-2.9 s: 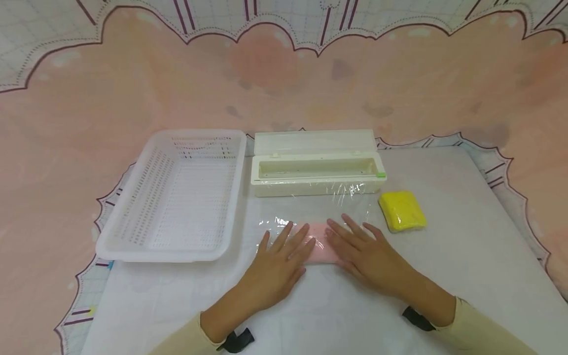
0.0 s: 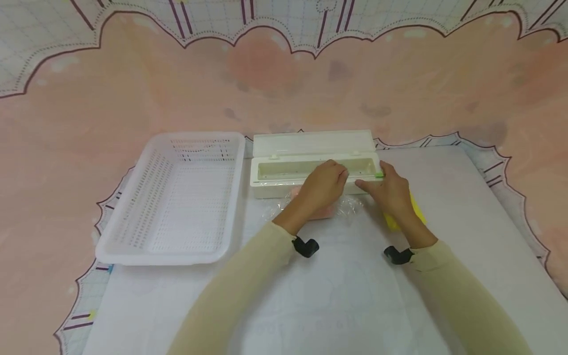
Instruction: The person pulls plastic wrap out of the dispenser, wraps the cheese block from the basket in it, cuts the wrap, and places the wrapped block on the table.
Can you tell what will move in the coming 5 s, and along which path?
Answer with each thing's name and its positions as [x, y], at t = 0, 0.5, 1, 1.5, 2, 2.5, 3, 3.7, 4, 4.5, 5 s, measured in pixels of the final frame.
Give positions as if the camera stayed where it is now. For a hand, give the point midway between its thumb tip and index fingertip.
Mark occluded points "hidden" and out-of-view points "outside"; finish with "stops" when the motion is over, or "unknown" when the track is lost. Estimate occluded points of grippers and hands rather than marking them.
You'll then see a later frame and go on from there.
green sliding cutter: [380, 175] [380, 178] hidden hidden hidden hidden hidden hidden [254, 181] stops
left hand: [339, 175] [368, 174] [364, 174] [353, 171] [354, 170] [351, 172] [300, 176] [254, 172] [248, 173] [293, 191] [293, 195]
right hand: [364, 171] [364, 178] [363, 176] [364, 176] [364, 176] [365, 177] [363, 177] [364, 177] [364, 176] [365, 172] [320, 196]

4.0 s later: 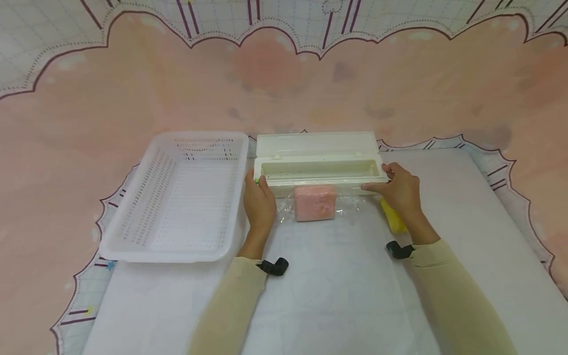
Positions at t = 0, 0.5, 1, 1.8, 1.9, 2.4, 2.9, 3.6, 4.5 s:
pink cheese block: [315, 203] [315, 203] [316, 204] [319, 213] [322, 220] [337, 267] [338, 268] [333, 261] [331, 259]
clear plastic wrap sheet: [318, 205] [318, 205] [316, 204] [319, 210] [322, 220] [334, 268] [335, 270] [330, 263] [328, 262]
left hand: [252, 172] [296, 191] [295, 195] [301, 203] [302, 204] [311, 250] [302, 255] [312, 243] [315, 235]
right hand: [367, 177] [368, 173] [323, 196] [328, 201] [329, 202] [338, 246] [339, 242] [332, 234] [330, 223]

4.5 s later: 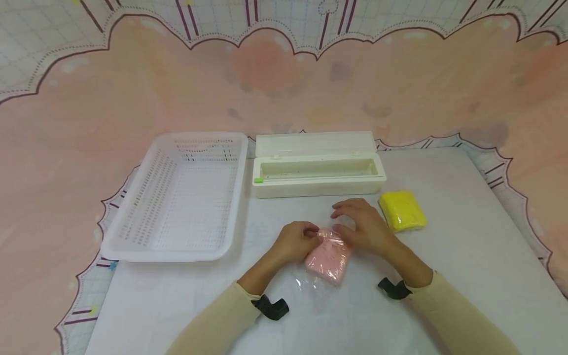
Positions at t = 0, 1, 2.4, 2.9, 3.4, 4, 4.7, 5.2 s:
pink cheese block: [329, 255] [318, 235] [321, 240] [320, 240] [319, 240] [320, 240] [319, 238] [317, 235]
clear plastic wrap sheet: [327, 260] [318, 239] stops
left hand: [314, 234] [298, 242] [309, 265] [308, 251] [305, 256] [303, 247] [294, 242] [296, 247]
right hand: [329, 221] [325, 239] [318, 249] [315, 249] [318, 251] [319, 253] [326, 246] [332, 245]

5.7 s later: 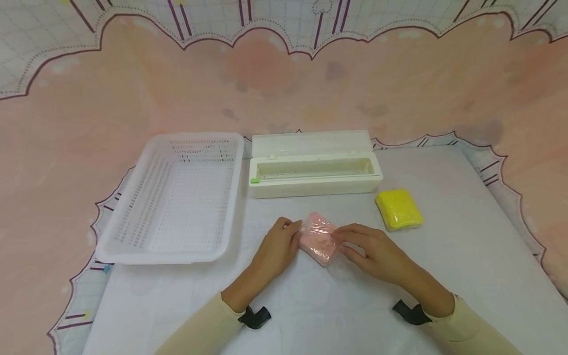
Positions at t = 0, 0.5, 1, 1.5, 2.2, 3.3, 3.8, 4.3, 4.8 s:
pink cheese block: [319, 239] [320, 238] [322, 235] [321, 233] [320, 240] [321, 248] [319, 249] [319, 254] [328, 246]
clear plastic wrap sheet: [321, 240] [323, 243] [324, 244] [322, 244] [321, 244] [321, 248] [319, 249] [319, 254] [328, 246]
left hand: [295, 230] [302, 234] [299, 239] [303, 254] [313, 259] [310, 243] [303, 251] [309, 256] [316, 237]
right hand: [330, 246] [330, 247] [332, 249] [328, 257] [324, 265] [317, 248] [322, 265] [324, 256] [330, 234]

